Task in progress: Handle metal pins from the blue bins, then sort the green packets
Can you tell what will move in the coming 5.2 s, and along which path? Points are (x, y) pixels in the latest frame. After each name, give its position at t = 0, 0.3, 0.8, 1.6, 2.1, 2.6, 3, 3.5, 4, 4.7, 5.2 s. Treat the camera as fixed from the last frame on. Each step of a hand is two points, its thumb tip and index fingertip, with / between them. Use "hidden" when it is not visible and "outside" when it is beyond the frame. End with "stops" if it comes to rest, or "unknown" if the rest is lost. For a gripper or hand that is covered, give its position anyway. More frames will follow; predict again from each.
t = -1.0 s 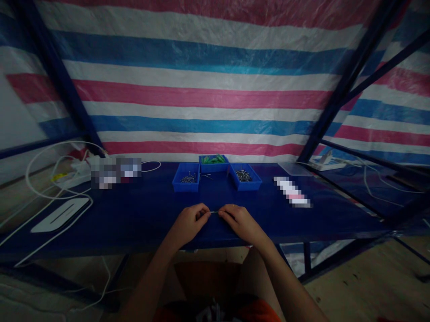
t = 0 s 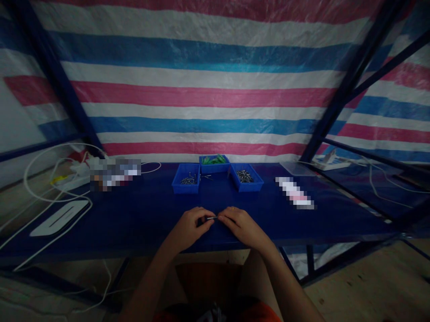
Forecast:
left hand: (212, 221)/(215, 219) (212, 222)/(215, 221) (212, 222)/(211, 224) (210, 217)/(209, 225) (208, 218)/(208, 220) (209, 216)/(208, 221) (210, 214)/(208, 224) (209, 216)/(209, 220) (209, 217)/(209, 223) (210, 214)/(208, 224) (210, 217)/(210, 221)
right hand: (219, 217)/(217, 223) (218, 219)/(215, 222) (218, 221)/(217, 222) (224, 212)/(223, 217) (223, 215)/(223, 217) (224, 213)/(223, 219) (224, 212)/(226, 223) (222, 215)/(223, 217) (222, 214)/(223, 218) (223, 212)/(227, 223) (223, 214)/(224, 217)

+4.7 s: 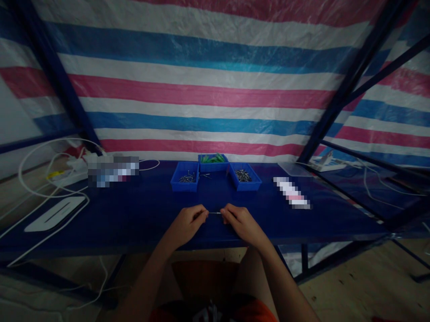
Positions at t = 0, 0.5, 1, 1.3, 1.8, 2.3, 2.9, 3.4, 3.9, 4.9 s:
right hand: (222, 210)/(225, 222) (221, 213)/(222, 216) (220, 215)/(221, 211) (220, 214)/(219, 219) (221, 214)/(221, 217) (220, 214)/(222, 221) (220, 216)/(221, 218) (220, 217)/(221, 219) (222, 214)/(221, 217) (220, 224)/(211, 208)

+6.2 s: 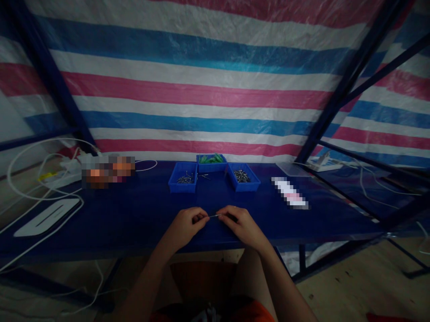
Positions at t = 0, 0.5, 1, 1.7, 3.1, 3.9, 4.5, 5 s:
silver metal pin: (203, 177) (203, 177) (203, 177) hidden (209, 207) (210, 200) (208, 203) (211, 207)
left hand: (209, 218)/(209, 221) (205, 215)/(206, 217) (204, 212)/(206, 212) (204, 213)/(206, 216) (206, 217)/(210, 223) (206, 209)/(210, 210) (207, 211)/(210, 213) (211, 217)/(215, 216)
right hand: (220, 217)/(216, 217) (218, 222)/(216, 219) (230, 200)/(231, 189) (205, 197)/(202, 187) (219, 214)/(214, 218) (219, 207)/(217, 211) (219, 210)/(216, 213) (216, 214)/(213, 220)

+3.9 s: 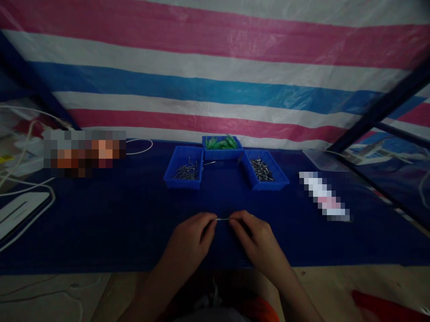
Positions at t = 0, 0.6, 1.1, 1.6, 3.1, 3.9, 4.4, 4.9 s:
silver metal pin: (222, 219) (220, 223) (225, 233) (226, 229) (225, 224) stops
left hand: (215, 222)/(220, 221) (216, 225)/(220, 226) (222, 236)/(227, 234) (218, 232)/(221, 235) (213, 224)/(216, 226) (213, 226)/(216, 231) (212, 225)/(216, 229) (211, 226)/(213, 232)
right hand: (233, 222)/(230, 225) (233, 225)/(229, 228) (229, 231)/(225, 238) (229, 232)/(224, 231) (233, 227)/(228, 230) (235, 223)/(231, 221) (236, 222)/(232, 224) (236, 224)/(230, 225)

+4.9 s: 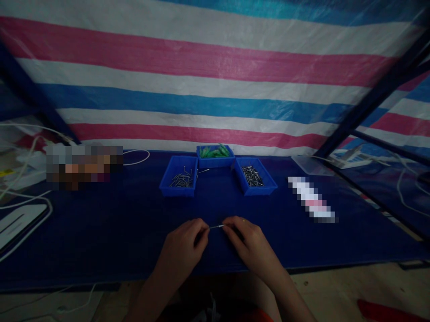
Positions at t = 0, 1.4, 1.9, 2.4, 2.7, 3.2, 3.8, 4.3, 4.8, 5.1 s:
silver metal pin: (216, 227) (217, 226) (216, 225) (217, 226) (216, 224) (219, 223) (214, 230) (220, 227) (216, 238) (221, 239)
left hand: (203, 231)/(206, 237) (205, 228)/(207, 236) (207, 227)/(211, 233) (208, 228)/(210, 235) (209, 229)/(212, 225) (208, 227)/(212, 228) (207, 227)/(211, 230) (210, 231)/(215, 234) (211, 237)/(215, 243) (213, 238)/(217, 242)
right hand: (227, 228)/(222, 229) (226, 228)/(221, 229) (227, 228)/(223, 227) (227, 228)/(222, 230) (227, 227)/(224, 233) (225, 229)/(222, 224) (220, 237)/(218, 241) (228, 230)/(224, 232) (222, 249)/(211, 237) (224, 246)/(219, 240)

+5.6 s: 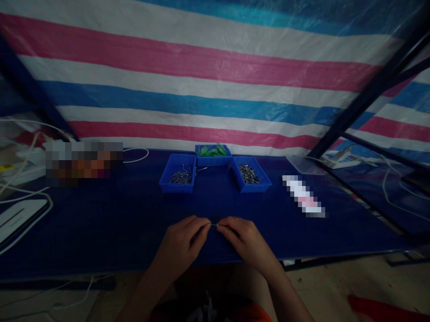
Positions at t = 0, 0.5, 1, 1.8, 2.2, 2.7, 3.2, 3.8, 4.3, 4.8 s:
silver metal pin: (214, 224) (215, 220) (242, 201) hidden hidden hidden hidden hidden hidden hidden
silver metal pin: (202, 168) (202, 168) (202, 168) (202, 168) (202, 169) hidden hidden (211, 191) (213, 197) (214, 196)
left hand: (207, 228)/(211, 228) (205, 224)/(209, 224) (207, 223)/(209, 221) (206, 224)/(209, 226) (205, 223)/(209, 226) (208, 223)/(211, 226) (210, 209)/(209, 213) (212, 199)/(206, 200) (212, 201)/(205, 208) (209, 200)/(206, 207)
right hand: (219, 228)/(215, 231) (223, 222)/(218, 223) (250, 208)/(246, 204) (247, 186)/(242, 179) (210, 177)/(204, 171) (210, 175)/(207, 176) (215, 187)/(209, 183) (217, 192)/(218, 193) (216, 196)/(220, 200) (220, 199)/(220, 202)

